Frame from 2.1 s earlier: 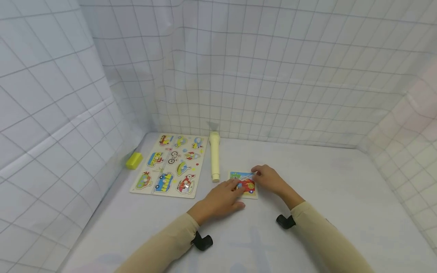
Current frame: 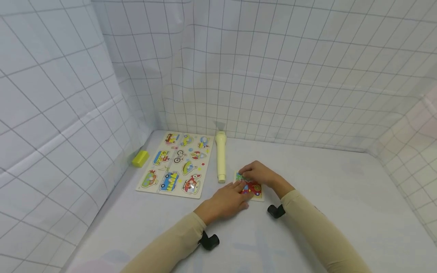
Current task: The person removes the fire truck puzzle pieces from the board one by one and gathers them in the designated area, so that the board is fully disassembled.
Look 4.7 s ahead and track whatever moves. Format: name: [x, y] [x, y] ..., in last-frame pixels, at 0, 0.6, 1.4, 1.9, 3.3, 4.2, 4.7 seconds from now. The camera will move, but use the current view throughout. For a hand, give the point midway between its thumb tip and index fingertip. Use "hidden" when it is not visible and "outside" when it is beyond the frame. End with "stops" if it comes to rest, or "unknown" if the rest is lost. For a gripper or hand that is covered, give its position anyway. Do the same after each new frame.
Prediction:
right hand: [234, 174] [244, 173] [254, 177] stops

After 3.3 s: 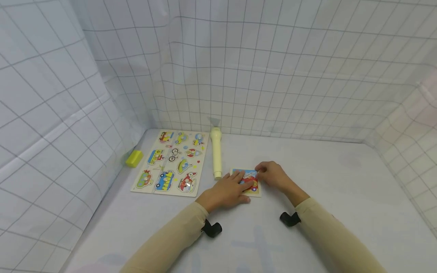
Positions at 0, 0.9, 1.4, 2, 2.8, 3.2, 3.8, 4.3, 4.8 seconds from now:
blue sky and ladder corner puzzle piece: [254, 174] [254, 174] [254, 174] [254, 174] [254, 174] [254, 173] [262, 166] [302, 174] [306, 176]
right hand: [249, 173] [249, 174] [248, 173] [248, 173] [248, 171] [248, 171] [258, 166] [297, 173] [290, 167]

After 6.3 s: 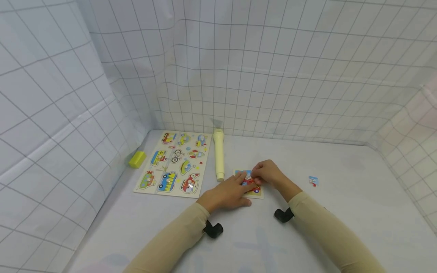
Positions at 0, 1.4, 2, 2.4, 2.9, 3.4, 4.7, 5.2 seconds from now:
blue and green edge puzzle piece: [249, 175] [299, 177] stops
left hand: [247, 193] [243, 192] [242, 193] [242, 193] [239, 198] stops
right hand: [244, 174] [296, 176] [292, 171] [266, 168] [241, 169] [234, 177] stops

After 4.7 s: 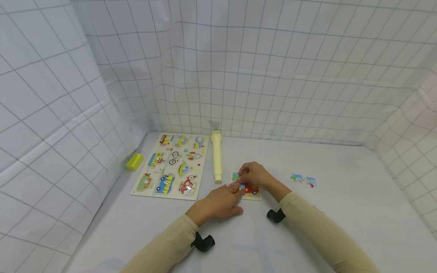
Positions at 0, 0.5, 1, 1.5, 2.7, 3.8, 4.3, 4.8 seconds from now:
green tree corner puzzle piece: [236, 177] [236, 176] [266, 170] [280, 175] stops
red puzzle piece with yellow hose reel: [255, 187] [255, 187] [255, 187] [255, 187] [255, 187] [254, 185] [311, 190] [314, 194]
left hand: [235, 200] [235, 201] [235, 201] [235, 202] [236, 201] [245, 202] unknown
right hand: [232, 178] [232, 181] [261, 174] [277, 177] [249, 185] [250, 179] [304, 186] [308, 190]

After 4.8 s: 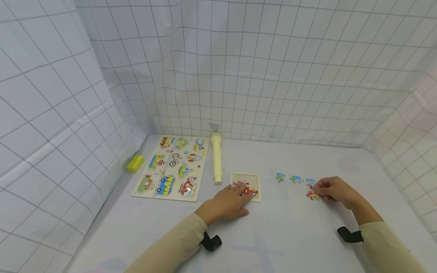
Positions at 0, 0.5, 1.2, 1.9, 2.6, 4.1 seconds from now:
red truck body center puzzle piece: [246, 187] [246, 187] [246, 187] [245, 186] [296, 190] [299, 193]
right hand: [307, 192] [284, 178] [245, 186] [240, 182] [290, 186] [239, 181]

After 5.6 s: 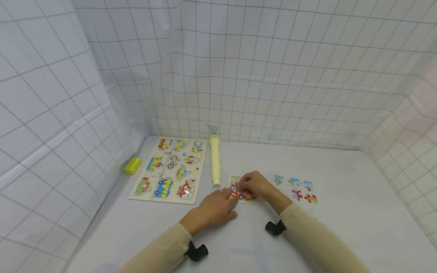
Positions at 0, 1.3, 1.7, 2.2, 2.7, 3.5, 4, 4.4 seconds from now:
red truck windshield puzzle piece: [236, 188] [283, 191] hidden hidden hidden [283, 191] stops
rear wheel corner puzzle piece: [253, 197] [253, 197] [253, 197] [253, 197] [253, 197] [312, 205] [315, 211] [314, 212]
right hand: [232, 187] [277, 184] [253, 188] [245, 193] [246, 192] [303, 199] [307, 205] [307, 206]

